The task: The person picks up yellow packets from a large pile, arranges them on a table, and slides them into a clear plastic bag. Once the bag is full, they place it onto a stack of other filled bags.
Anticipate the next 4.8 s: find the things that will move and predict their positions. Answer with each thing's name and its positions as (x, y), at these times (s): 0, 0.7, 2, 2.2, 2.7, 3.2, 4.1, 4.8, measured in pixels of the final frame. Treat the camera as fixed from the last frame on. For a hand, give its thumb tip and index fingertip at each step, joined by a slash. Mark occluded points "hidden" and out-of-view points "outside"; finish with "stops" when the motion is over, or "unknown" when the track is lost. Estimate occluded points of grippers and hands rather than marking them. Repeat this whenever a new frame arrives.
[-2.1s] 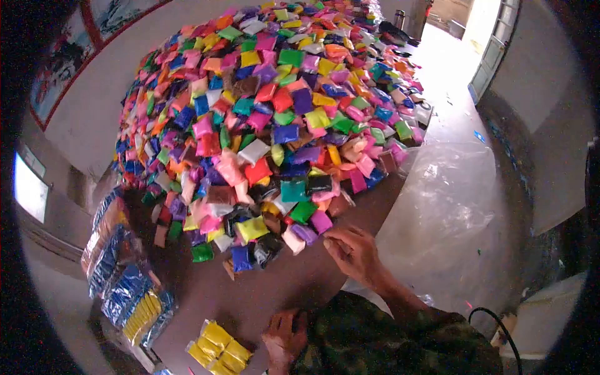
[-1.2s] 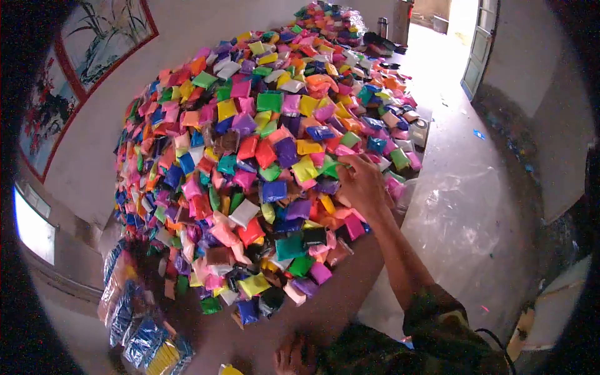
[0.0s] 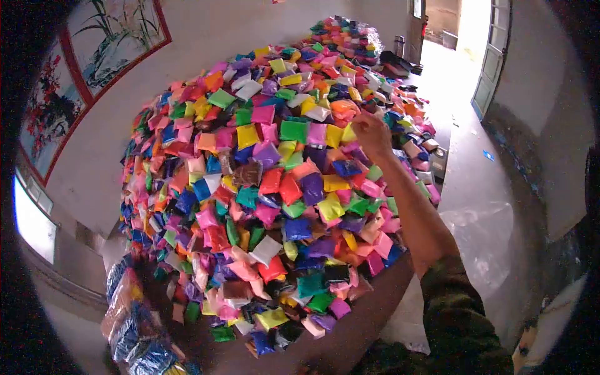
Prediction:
pale yellow packet: (349, 133) (359, 137) (345, 149) (341, 275) outside (313, 370) (308, 368) (308, 368)
bright yellow packet: hidden hidden (314, 124) (295, 268) outside outside outside outside
left hand: (317, 372)/(313, 364) (317, 373)/(313, 366) (323, 372)/(310, 365) outside/(313, 367) outside outside outside outside
right hand: (355, 124)/(355, 122) (358, 116)/(356, 123) (328, 130)/(327, 118) (311, 275)/(305, 259) outside outside/(293, 370) outside outside

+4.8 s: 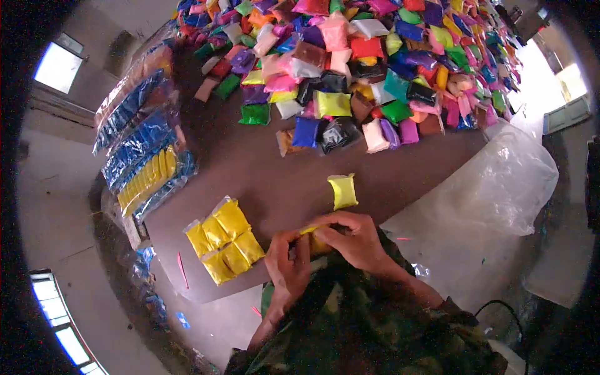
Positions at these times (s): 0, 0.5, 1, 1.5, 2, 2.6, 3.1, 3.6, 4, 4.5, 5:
bright yellow packet: (316, 239) (314, 242) (316, 242) (318, 233) (317, 237) (314, 225) (303, 229) (279, 249) (229, 258) (235, 259) (228, 257)
left hand: (302, 237)/(297, 234) (303, 237)/(301, 237) (299, 236)/(299, 237) (305, 234)/(302, 229) (308, 231)/(304, 228) (318, 239)/(308, 233) (301, 241)/(294, 238) (281, 267)/(270, 262) (234, 271)/(218, 259) (228, 277)/(212, 269) (218, 276)/(207, 271)
right hand: (318, 231)/(314, 226) (315, 233)/(312, 226) (319, 227)/(313, 221) (321, 234)/(317, 216) (318, 246)/(314, 234) (326, 233)/(323, 221) (316, 245)/(314, 233) (293, 267)/(293, 255) (307, 236)/(302, 224) (297, 244)/(293, 236) (252, 280)/(237, 273)

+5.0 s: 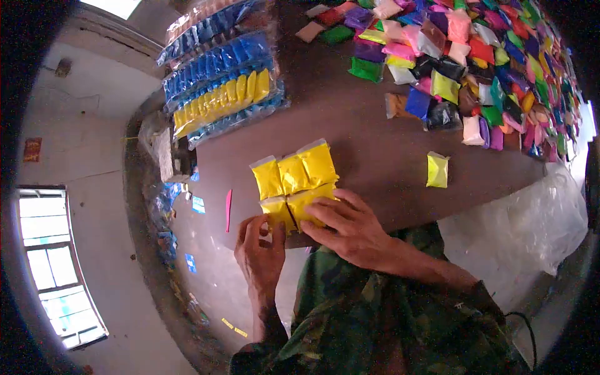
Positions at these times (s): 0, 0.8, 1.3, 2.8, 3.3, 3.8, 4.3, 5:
pale yellow packet: (437, 171) (437, 171) (437, 169) (408, 209) (441, 200) (478, 154) (535, 98) (526, 105)
left hand: (278, 225)/(267, 216) (276, 227)/(266, 221) (348, 234)/(344, 226) (399, 204)/(399, 210) (440, 191)/(435, 206) (449, 167)/(447, 176) (423, 181)/(423, 172) (431, 180)/(427, 162)
right hand: (324, 239)/(309, 226) (318, 235)/(307, 227) (444, 175)/(458, 159) (409, 222)/(404, 197) (445, 209)/(439, 189) (489, 157)/(483, 144) (539, 102)/(543, 94) (561, 70)/(563, 73)

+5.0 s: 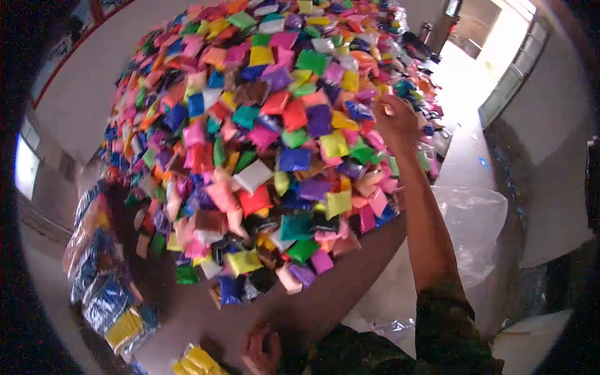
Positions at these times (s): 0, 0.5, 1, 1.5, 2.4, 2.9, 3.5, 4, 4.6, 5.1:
bright yellow packet: (351, 81) (356, 68) (359, 115) (258, 345) (267, 363) (270, 364) (269, 354) (272, 353) (268, 358) (264, 358)
left hand: (276, 337)/(267, 323) (275, 338)/(270, 326) (274, 341)/(267, 331) (260, 359)/(258, 350) (255, 373)/(250, 367) (257, 370)/(254, 367) (264, 369)/(260, 365) (272, 369)/(266, 363) (270, 372)/(263, 366) (263, 374)/(258, 369)
right hand: (375, 102)/(381, 100) (354, 76)/(361, 76) (367, 125)/(365, 113) (271, 356)/(262, 337) (264, 365)/(261, 360) (269, 362)/(261, 359) (268, 360)/(266, 352) (271, 358)/(266, 351) (265, 362)/(261, 358) (258, 371)/(255, 361)

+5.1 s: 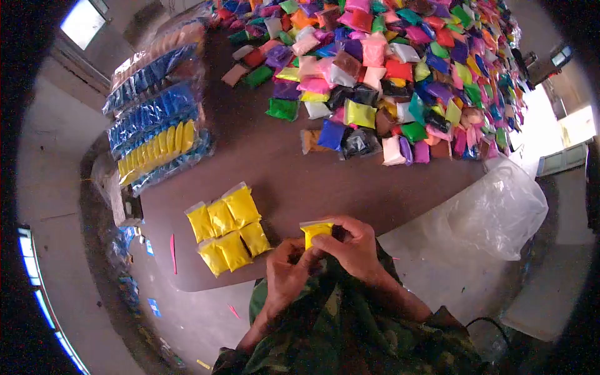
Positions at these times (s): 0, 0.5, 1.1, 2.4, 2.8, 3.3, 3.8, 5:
bright yellow packet: (317, 233) (313, 225) (260, 244) (245, 235) stops
left hand: (316, 247)/(310, 240) (295, 267)/(297, 264) (200, 267)/(208, 266) (222, 241)/(203, 221) (222, 248)/(204, 227) (210, 263)/(191, 249) (319, 276)/(318, 267) (352, 261)/(348, 257)
right hand: (316, 238)/(317, 226) (309, 224)/(312, 211) (255, 237)/(260, 226) (225, 235)/(219, 206) (230, 236)/(223, 206) (384, 190)/(396, 169) (476, 223)/(484, 221) (487, 213)/(489, 217)

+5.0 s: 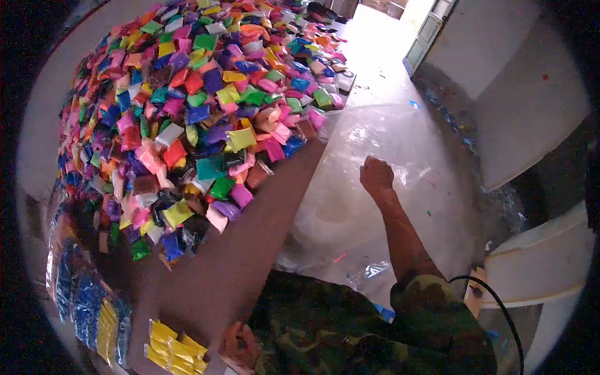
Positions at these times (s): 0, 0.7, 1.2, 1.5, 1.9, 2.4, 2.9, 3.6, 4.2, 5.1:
small clear plastic bag: hidden hidden (424, 94) (233, 244) (190, 276) (164, 273) (181, 277) (204, 283) (206, 281) (213, 276)
left hand: (244, 325)/(240, 323) (244, 326)/(239, 323) (236, 322)/(231, 316) (207, 325)/(198, 296) (187, 334)/(190, 335) (214, 322)/(197, 320) (245, 310)/(216, 291) (211, 287)/(206, 280) (230, 288)/(221, 276) (226, 285)/(214, 272)
right hand: (361, 168)/(368, 168) (396, 162)/(409, 154) (420, 118)/(415, 120) (255, 210)/(261, 207) (215, 227)/(215, 223) (225, 326)/(202, 286) (230, 270)/(219, 255) (250, 260)/(233, 248) (252, 271)/(239, 254) (262, 257)/(251, 239)

